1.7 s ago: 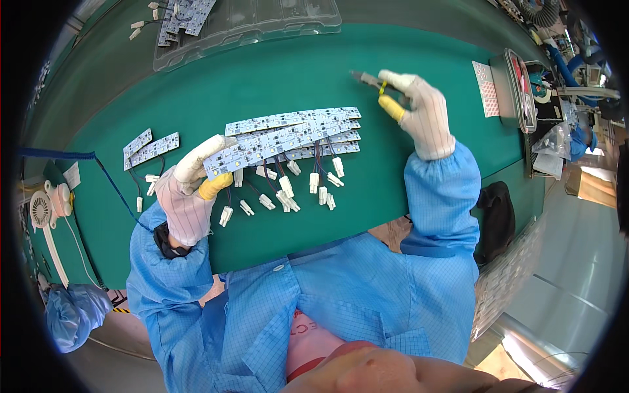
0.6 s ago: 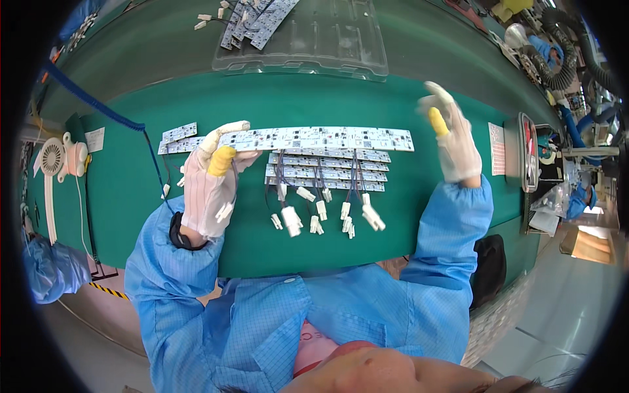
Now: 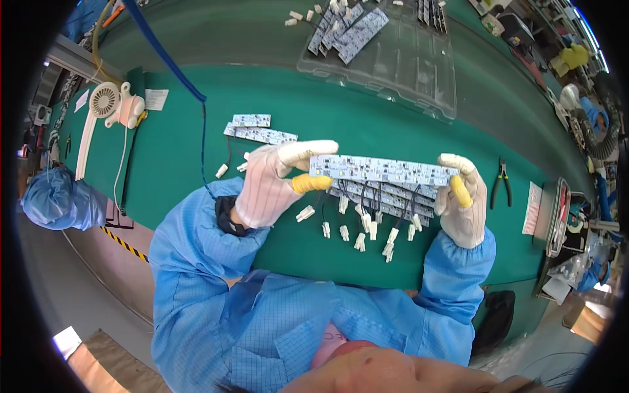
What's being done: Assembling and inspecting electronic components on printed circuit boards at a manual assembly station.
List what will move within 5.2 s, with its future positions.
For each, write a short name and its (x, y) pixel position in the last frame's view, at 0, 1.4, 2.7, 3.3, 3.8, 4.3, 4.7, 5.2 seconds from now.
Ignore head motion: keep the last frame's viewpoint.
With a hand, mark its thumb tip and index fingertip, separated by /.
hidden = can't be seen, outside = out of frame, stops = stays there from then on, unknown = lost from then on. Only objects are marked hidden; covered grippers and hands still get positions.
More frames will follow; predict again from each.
long white LED circuit board with wires: (385, 170) (395, 147) (405, 149) stops
clear plastic tray of circuit boards: (385, 44) (385, 44) (385, 44) (389, 30) (389, 36) (422, 51) (419, 76) (417, 87)
right hand: (465, 190)/(445, 158) (456, 161)/(440, 147) (450, 154)/(440, 150) (452, 103)/(445, 83) (450, 100)/(443, 90) (480, 121)/(473, 113) (475, 151)/(469, 140) (472, 161)/(465, 147)

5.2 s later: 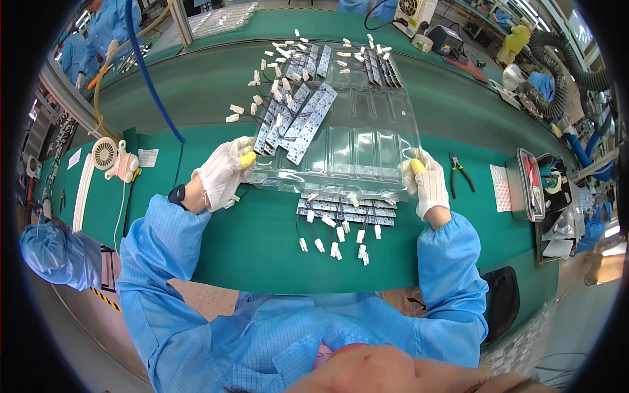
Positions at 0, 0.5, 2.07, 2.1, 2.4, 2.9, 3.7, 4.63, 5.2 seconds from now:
clear plastic tray of circuit boards: (342, 112) (342, 128) (373, 175) (374, 175) (382, 180) (376, 181) (372, 185) (366, 182) (348, 182)
left hand: (251, 158)/(258, 151) (254, 192)/(263, 174) (233, 210)/(256, 190) (235, 210)/(257, 190) (244, 208)/(266, 190) (238, 217)/(263, 194) (221, 206)/(255, 190) (230, 211)/(253, 193) (247, 226)/(251, 200)
right hand: (414, 160)/(406, 152) (429, 188)/(424, 175) (446, 277)/(446, 256) (448, 276)/(448, 255) (455, 264)/(455, 250) (453, 265)/(455, 247) (440, 284)/(450, 261) (445, 263)/(447, 243) (409, 300)/(412, 280)

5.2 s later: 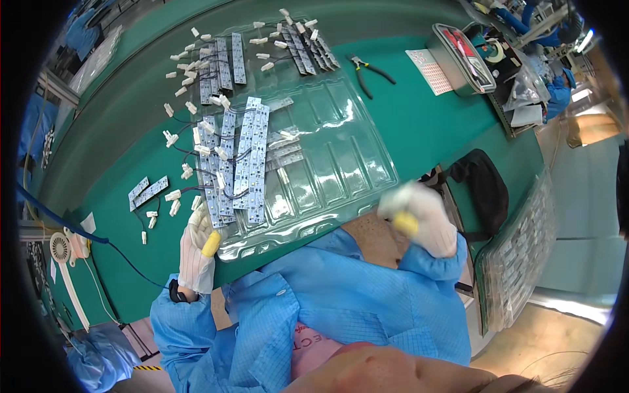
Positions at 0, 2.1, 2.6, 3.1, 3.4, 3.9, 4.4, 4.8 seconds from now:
clear plastic tray of circuit boards: (285, 133) (298, 130) (286, 126) (286, 121) (280, 115) (280, 112) stops
white wiping cloth: hidden (245, 26) (409, 272) hidden hidden hidden hidden hidden
left hand: (222, 232)/(208, 203) (229, 231)/(223, 195) (225, 233)/(219, 201) (217, 230)/(211, 197) (213, 237)/(204, 218) (103, 77)/(97, 69) (172, 120)/(174, 105) (174, 109)/(188, 102)
right hand: (393, 223)/(389, 207) outside (441, 246)/(433, 261) (379, 166)/(372, 168) (370, 178)/(363, 180) (377, 209)/(374, 201) (437, 145)/(435, 119) (368, 116)/(368, 96)

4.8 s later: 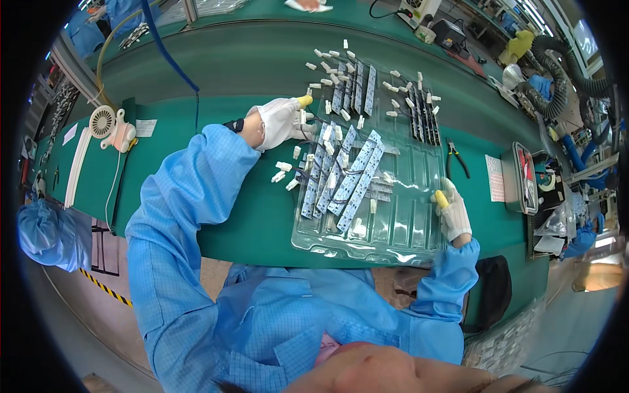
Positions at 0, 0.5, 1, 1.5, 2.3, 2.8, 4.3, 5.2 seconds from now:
left hand: (302, 103)/(312, 106) (312, 116)/(314, 109) (296, 112)/(309, 101) (296, 116)/(303, 110) (300, 116)/(312, 111) (299, 128)/(303, 117) (300, 124)/(300, 109) (296, 126)/(302, 119)
right hand: (437, 193)/(441, 178) (443, 191)/(439, 177) (452, 196)/(449, 176) stops

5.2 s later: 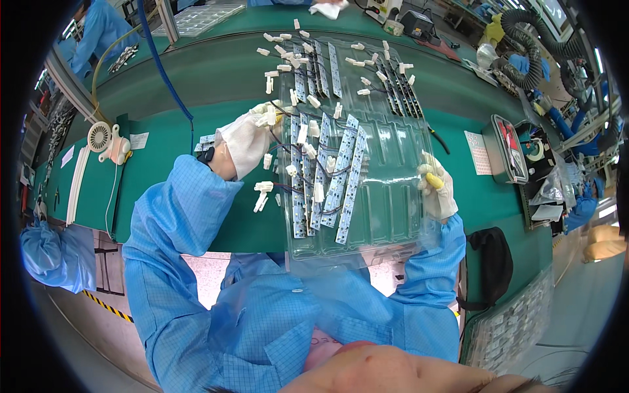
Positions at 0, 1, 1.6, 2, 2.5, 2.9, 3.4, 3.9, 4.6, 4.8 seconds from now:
clear plastic tray of circuit boards: (356, 142) (350, 144) (342, 115) (316, 57) (309, 54) (311, 63) (311, 67) stops
left hand: (274, 127)/(279, 121) (273, 134)/(281, 122) (254, 83)/(265, 84) (242, 49)/(244, 44) (247, 52)/(251, 44) (240, 70)/(247, 59) (237, 63)/(241, 56) (205, 58)/(215, 51) (249, 91)/(268, 74) (273, 118)/(294, 101)
right hand: (434, 173)/(427, 153) (433, 174)/(424, 153) (441, 131)/(433, 119) (390, 61)/(388, 54) (363, 68)/(362, 63) (359, 72)/(360, 77) (358, 79)/(364, 80) (400, 67)/(401, 62) (411, 25)/(420, 19) (419, 29)/(434, 18)

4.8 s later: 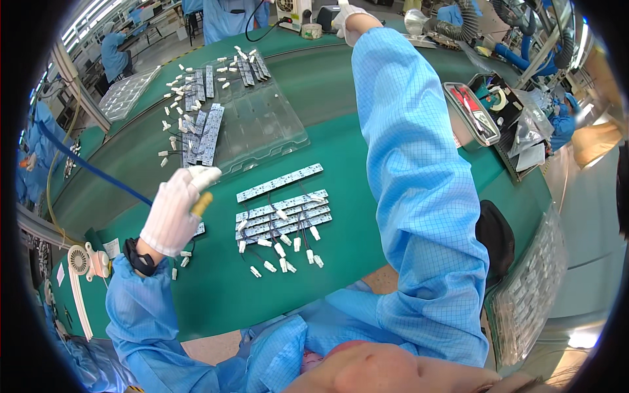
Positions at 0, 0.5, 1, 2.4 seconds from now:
left hand: (205, 198)/(216, 175) (227, 247)/(235, 225) (237, 252)/(243, 231) (250, 223)/(260, 208)
right hand: (326, 25)/(339, 6) (334, 9)/(343, 22) (329, 43)/(335, 50) (319, 125)/(323, 142)

